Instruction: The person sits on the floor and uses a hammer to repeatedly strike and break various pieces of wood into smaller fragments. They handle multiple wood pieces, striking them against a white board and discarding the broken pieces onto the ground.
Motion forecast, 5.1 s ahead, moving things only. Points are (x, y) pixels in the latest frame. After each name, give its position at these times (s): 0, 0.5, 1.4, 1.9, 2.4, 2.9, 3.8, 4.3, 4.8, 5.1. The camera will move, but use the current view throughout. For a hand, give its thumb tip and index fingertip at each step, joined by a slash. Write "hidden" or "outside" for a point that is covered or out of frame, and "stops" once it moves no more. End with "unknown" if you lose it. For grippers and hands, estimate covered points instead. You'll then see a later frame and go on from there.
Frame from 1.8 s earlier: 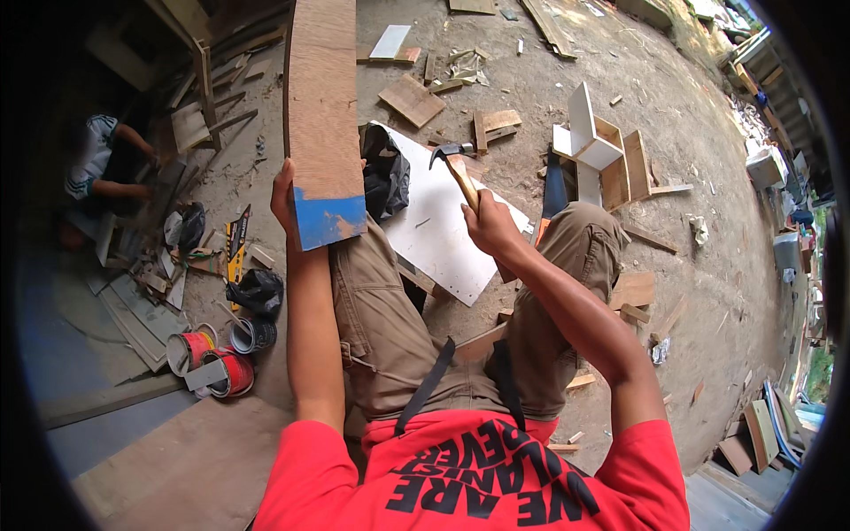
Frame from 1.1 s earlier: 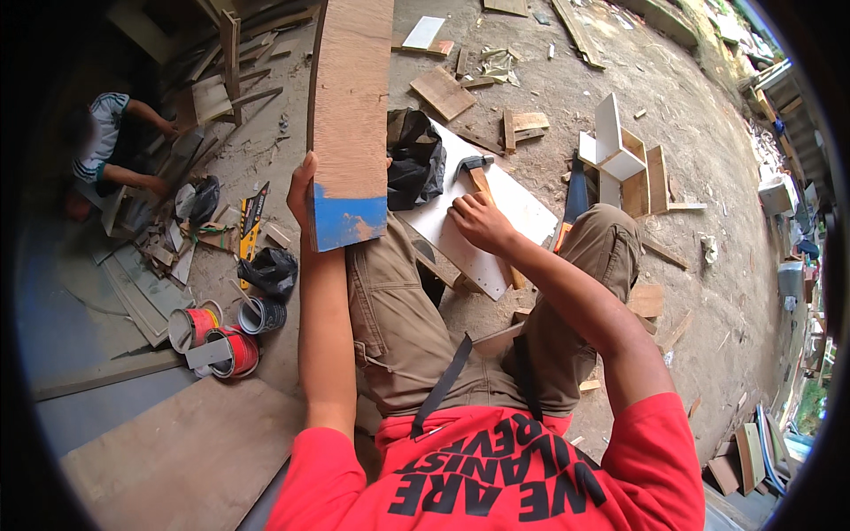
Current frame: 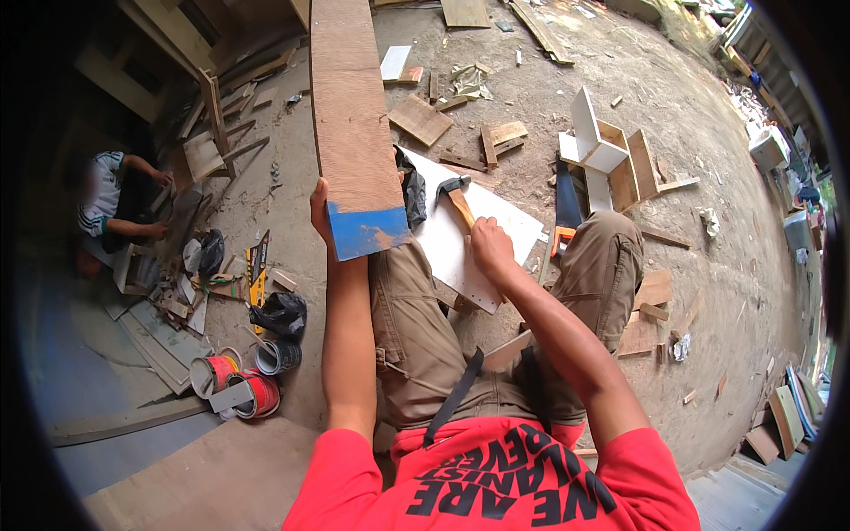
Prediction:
plywood plank with blue ends: (353, 119) (413, 120) (453, 131) (470, 146) (318, 135) (294, 153) (436, 91) (493, 208) (492, 201) (495, 200)
claw hammer with wooden handle: (469, 220) (517, 166) (540, 193) (576, 199) (502, 165) (388, 183) (580, 151) (598, 233) (581, 205) (566, 209)
left hand: (319, 184)/(358, 148) (391, 193)/(409, 158) (409, 242)/(431, 184) (390, 270)/(426, 202) (311, 241)/(339, 194) (290, 244)/(313, 198) (431, 199)/(416, 137) (481, 294)/(472, 249) (512, 233)/(491, 197) (510, 234)/(495, 201)
right hand: (463, 241)/(483, 229) (488, 179)/(499, 173) (533, 202)/(542, 225) (575, 201)/(593, 229) (484, 162)/(499, 192) (390, 192)/(406, 191) (550, 150)/(559, 167) (578, 236)/(583, 257) (570, 219)/(573, 221) (556, 225)/(557, 229)

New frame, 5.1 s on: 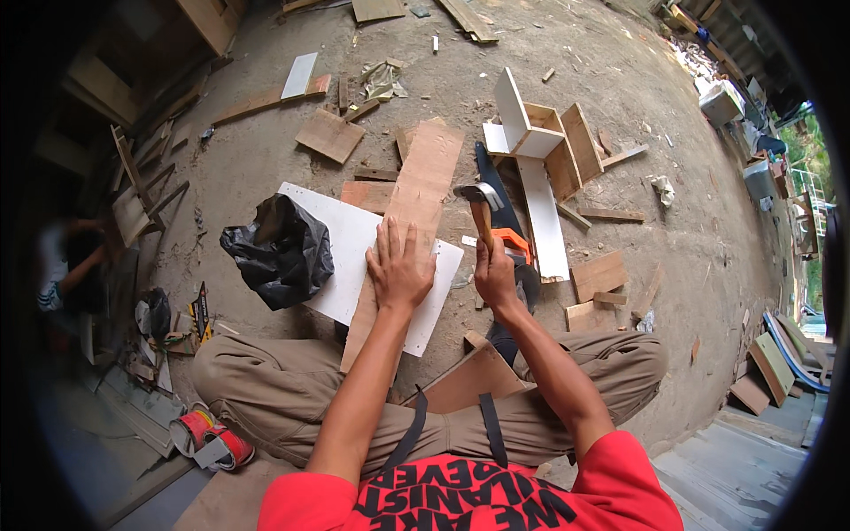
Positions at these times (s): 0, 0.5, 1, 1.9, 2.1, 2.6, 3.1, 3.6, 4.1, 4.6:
plywood plank with blue ends: (409, 223) (408, 227) (406, 224) (373, 193) (388, 191) (458, 210) (401, 208) (360, 229) (415, 237) (424, 246)
claw hammer with wooden handle: (485, 232) (476, 233) (489, 225) (427, 279) (435, 318) (435, 318) (435, 318) (443, 279) (497, 257) (499, 263)
left hand: (432, 257)/(410, 224) (429, 261)/(409, 227) (427, 252)/(390, 221) (357, 250)/(355, 202) (366, 259)/(372, 214) (413, 293)/(423, 229) (377, 260)/(392, 215) (344, 256)/(381, 230) (394, 276)/(429, 251) (412, 285)/(422, 235)
right hand: (480, 242)/(483, 244) (474, 243)/(481, 241) (489, 230)/(486, 243) (432, 301)/(432, 272) (421, 280)/(431, 259) (487, 232)/(486, 233) (445, 256)/(464, 255) (433, 285)/(451, 274) (475, 258)/(487, 208) (498, 276)/(506, 232)

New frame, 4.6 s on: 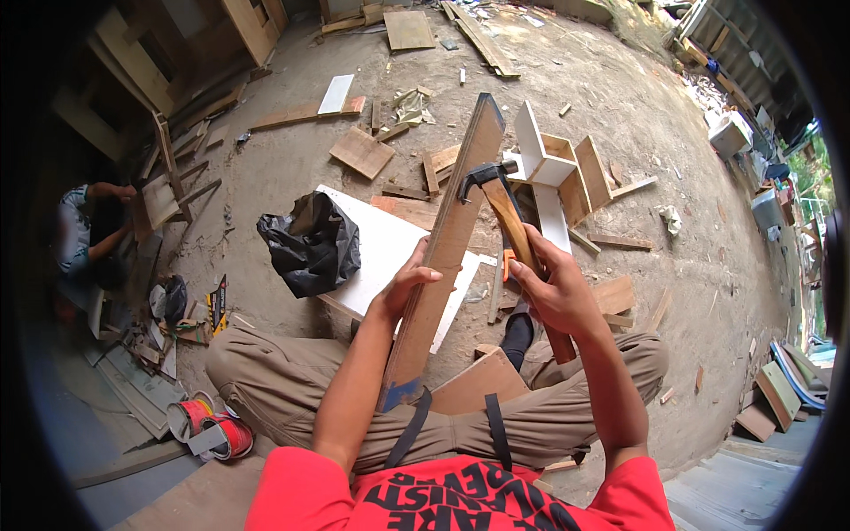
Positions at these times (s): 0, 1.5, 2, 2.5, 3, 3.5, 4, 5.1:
plywood plank with blue ends: (448, 246) (380, 246) (237, 285) (258, 267) (397, 232) (433, 251) (428, 263) (428, 263)
claw hammer with wooden handle: (515, 236) (535, 215) (335, 233) (329, 230) (459, 223) (483, 251) (472, 230) (476, 243)
left hand: (436, 276)/(446, 239) (364, 270)/(401, 244) (226, 302)/(246, 258) (257, 304)/(283, 246) (420, 271)/(379, 224) (460, 274)/(427, 240) (457, 275)/(426, 243) (461, 275)/(432, 241)
right hand: (514, 266)/(521, 232) (571, 235)/(550, 201) (347, 240)/(335, 214) (356, 246)/(353, 209) (465, 241)/(471, 225) (481, 262)/(485, 267) (469, 248)/(474, 252) (475, 247)/(484, 252)

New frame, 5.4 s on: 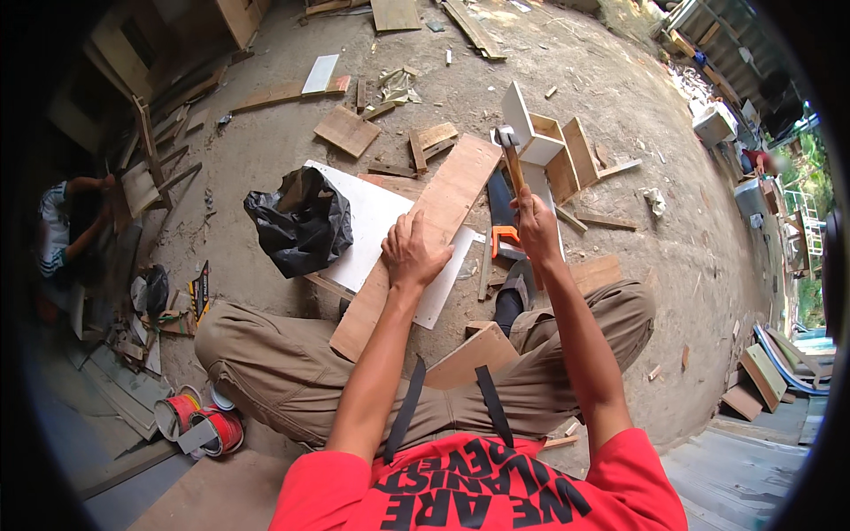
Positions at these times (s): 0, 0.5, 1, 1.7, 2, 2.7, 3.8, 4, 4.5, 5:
plywood plank with blue ends: (425, 228) (418, 200) (414, 214) (461, 238) (467, 238) (439, 227) (242, 269) (237, 268) (243, 274) (254, 272)
claw hammer with wooden handle: (519, 183) (496, 179) (477, 208) (563, 216) (578, 214) (574, 185) (320, 202) (318, 201) (306, 194) (314, 196)
left hand: (449, 247)/(419, 209) (390, 208)/(433, 208) (397, 211)/(427, 216) (459, 263)/(464, 239) (462, 264)/(468, 243) (425, 268)/(451, 249) (236, 285)/(255, 245) (231, 284)/(248, 245) (233, 288)/(253, 245) (240, 284)/(259, 242)
right hand: (520, 191)/(516, 211) (492, 198)/(497, 188) (475, 221)/(480, 211) (565, 232)/(554, 215) (577, 227)/(564, 204) (573, 200)/(556, 186) (336, 222)/(334, 204) (336, 222)/(336, 207) (319, 209)/(318, 203) (326, 217)/(324, 196)

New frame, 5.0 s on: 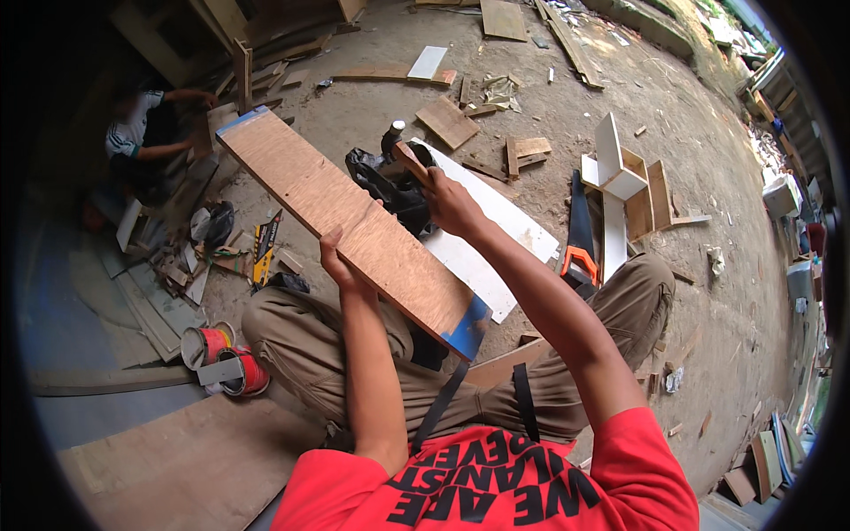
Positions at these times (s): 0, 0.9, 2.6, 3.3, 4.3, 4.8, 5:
plywood plank with blue ends: (348, 223) (351, 219) (516, 213) (448, 203) (360, 210) (361, 214) (364, 218)
claw hammer with wooden handle: (418, 170) (419, 174) (623, 188) (598, 149) (415, 169) (415, 170) (429, 166)
left hand: (333, 229)/(358, 197) (340, 230)/(360, 194) (505, 282)/(523, 242) (448, 247)/(465, 223) (371, 235)/(388, 212) (370, 234)/(384, 213) (376, 240)/(390, 218)
right hand: (425, 193)/(428, 173) (429, 202)/(430, 178) (634, 208)/(623, 200) (608, 161)/(594, 152) (431, 189)/(430, 170) (428, 192)/(430, 173) (435, 182)/(442, 167)

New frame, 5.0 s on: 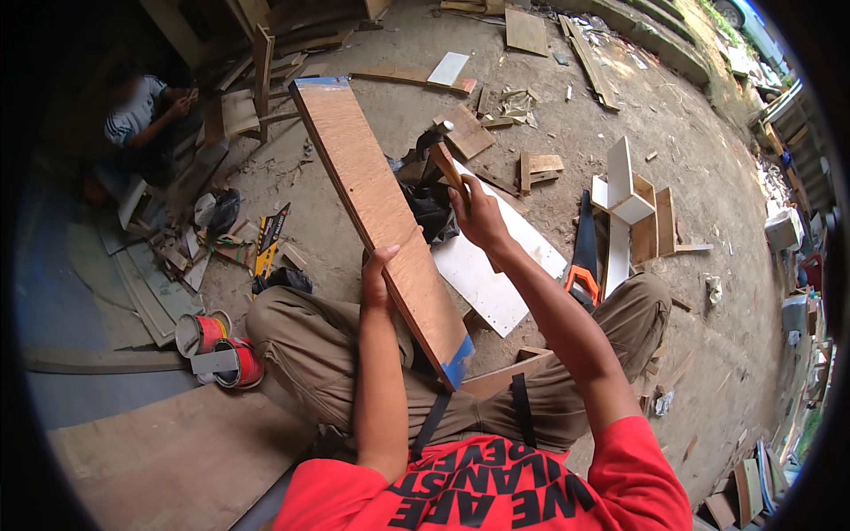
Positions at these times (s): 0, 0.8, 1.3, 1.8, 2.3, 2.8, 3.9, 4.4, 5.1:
plywood plank with blue ends: (379, 223) (516, 231) (650, 251) (657, 285) (636, 284) stops
claw hammer with wooden handle: (453, 179) (561, 244) (672, 265) (654, 347) (629, 318) (621, 316) stops
black plastic bag: (428, 206) (428, 206) (428, 206) (428, 206) (428, 206) (428, 206) (439, 201) (448, 200) (359, 168)
small wooden stool with white top: (485, 255) (485, 255) (485, 255) (485, 255) (485, 255) (485, 255) (511, 234) (511, 234) (493, 225)
left hand: (392, 248)/(405, 226) (501, 202)/(453, 212) (540, 230)/(534, 227) (535, 248)/(536, 239) (526, 241)/(529, 233) (417, 161)/(395, 156) (441, 222)/(457, 230) (427, 200)/(378, 199) (319, 157)/(324, 161)
right hand: (453, 194)/(461, 179) (517, 251)/(534, 244) (633, 271)/(646, 271) (634, 351)/(644, 353) (610, 325)/(619, 328) (576, 252)/(586, 255) (573, 226)/(577, 240) (556, 222)/(582, 215) (535, 233)/(556, 218)

